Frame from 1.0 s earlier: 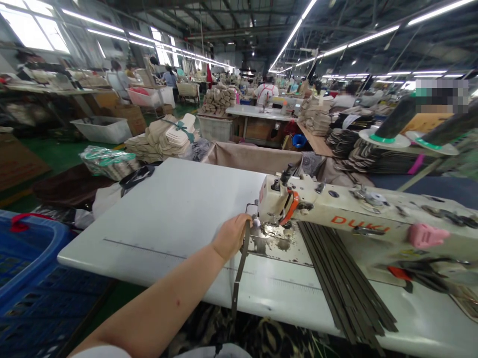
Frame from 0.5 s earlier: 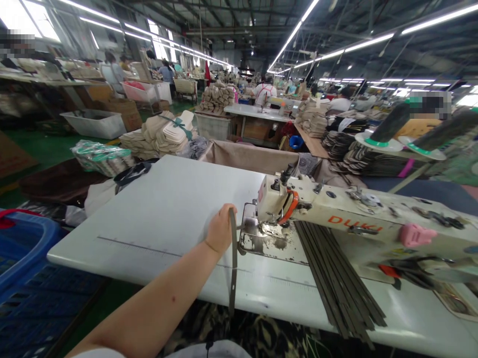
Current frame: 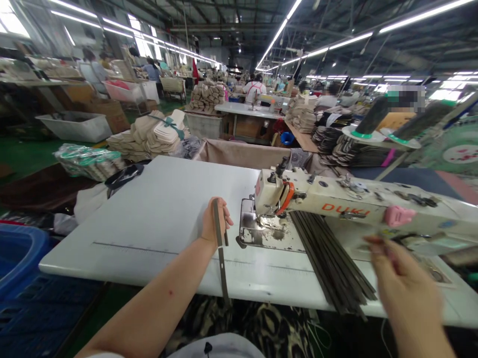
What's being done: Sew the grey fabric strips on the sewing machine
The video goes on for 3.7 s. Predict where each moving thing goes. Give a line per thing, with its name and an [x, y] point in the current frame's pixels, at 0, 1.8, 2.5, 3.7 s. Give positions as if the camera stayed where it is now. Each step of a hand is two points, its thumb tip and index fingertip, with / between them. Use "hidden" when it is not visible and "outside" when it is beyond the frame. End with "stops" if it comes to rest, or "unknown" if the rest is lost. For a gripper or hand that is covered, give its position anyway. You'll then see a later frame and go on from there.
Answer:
grey fabric strip: [220, 247] hidden [218, 239] [218, 236]
right hand: [347, 245]/[342, 246] [277, 222]/[278, 224] [276, 223]/[280, 227] [274, 226]/[277, 231]

